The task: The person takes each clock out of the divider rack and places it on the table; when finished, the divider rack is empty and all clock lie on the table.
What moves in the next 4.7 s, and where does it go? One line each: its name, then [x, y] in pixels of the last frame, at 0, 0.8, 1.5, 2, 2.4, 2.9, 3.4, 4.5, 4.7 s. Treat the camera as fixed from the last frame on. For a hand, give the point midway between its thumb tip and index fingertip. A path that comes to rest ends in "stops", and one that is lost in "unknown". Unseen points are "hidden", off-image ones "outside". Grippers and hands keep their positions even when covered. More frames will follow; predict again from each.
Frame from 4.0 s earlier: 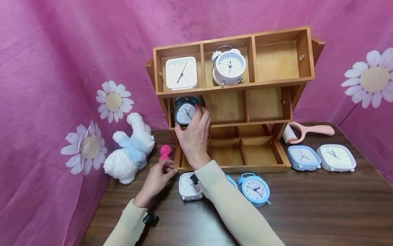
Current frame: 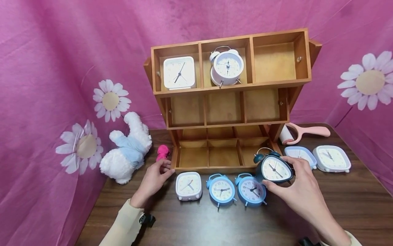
dark teal twin-bell alarm clock: [274, 169] [289, 185] [288, 191] [285, 191] stops
right hand: [279, 172] [294, 185] [293, 191] [292, 191] [291, 191] [292, 190] [290, 173] [272, 130] [267, 116]

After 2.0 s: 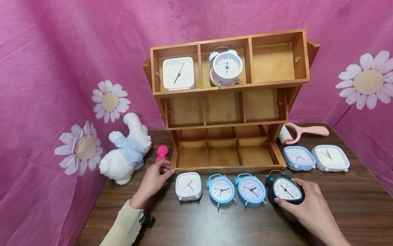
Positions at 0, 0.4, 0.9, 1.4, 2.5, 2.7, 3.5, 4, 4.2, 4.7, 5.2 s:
right hand: [291, 191] [291, 190] [291, 189] [289, 172] [271, 130] [266, 116] [247, 75] [240, 67] [237, 65] [231, 64] [230, 64]

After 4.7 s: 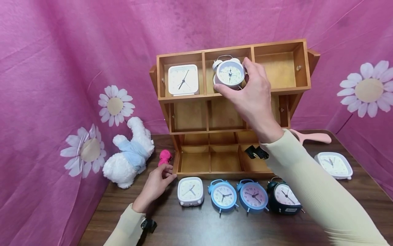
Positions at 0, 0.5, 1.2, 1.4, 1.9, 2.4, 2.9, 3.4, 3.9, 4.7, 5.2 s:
white round twin-bell alarm clock: [230, 74] [229, 74] [229, 72] [230, 70] [233, 74] [248, 81] [268, 91] [288, 104] [312, 123] [353, 170] [334, 186]
right hand: [234, 71] [233, 70] [233, 67] [234, 65] [239, 68] [255, 74] [277, 85] [299, 99] [327, 121] [370, 163] [348, 181]

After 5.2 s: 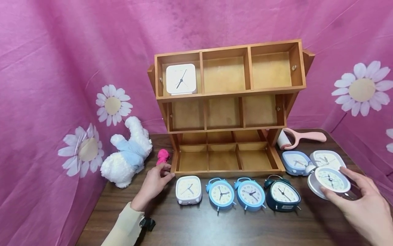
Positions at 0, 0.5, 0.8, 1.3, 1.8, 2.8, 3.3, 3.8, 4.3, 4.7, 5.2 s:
white round twin-bell alarm clock: [329, 182] [320, 189] [317, 190] [313, 191] stops
right hand: [342, 178] [331, 185] [329, 186] [325, 189] [323, 190] [324, 176] [303, 157] [285, 149] [272, 135] [255, 120] [225, 104]

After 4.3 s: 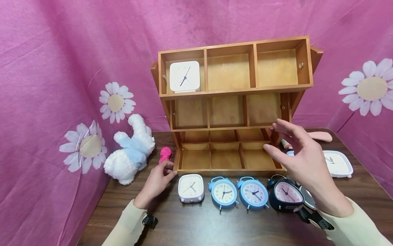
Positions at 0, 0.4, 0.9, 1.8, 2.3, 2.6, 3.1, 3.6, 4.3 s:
right hand: [277, 134] [259, 119] [229, 102] [185, 75] [184, 71] [183, 70] stops

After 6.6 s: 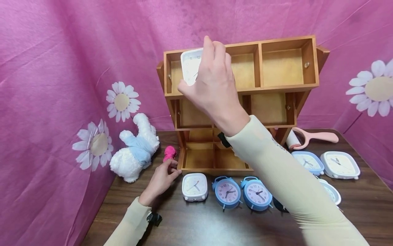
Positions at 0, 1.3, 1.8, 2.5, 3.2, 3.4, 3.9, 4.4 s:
white square alarm clock: [196, 68] [239, 74] [284, 86] [359, 119] [377, 168] [371, 184] [362, 198] [357, 199]
right hand: [199, 58] [243, 65] [292, 77] [372, 111] [391, 159] [386, 175] [374, 191] [370, 193]

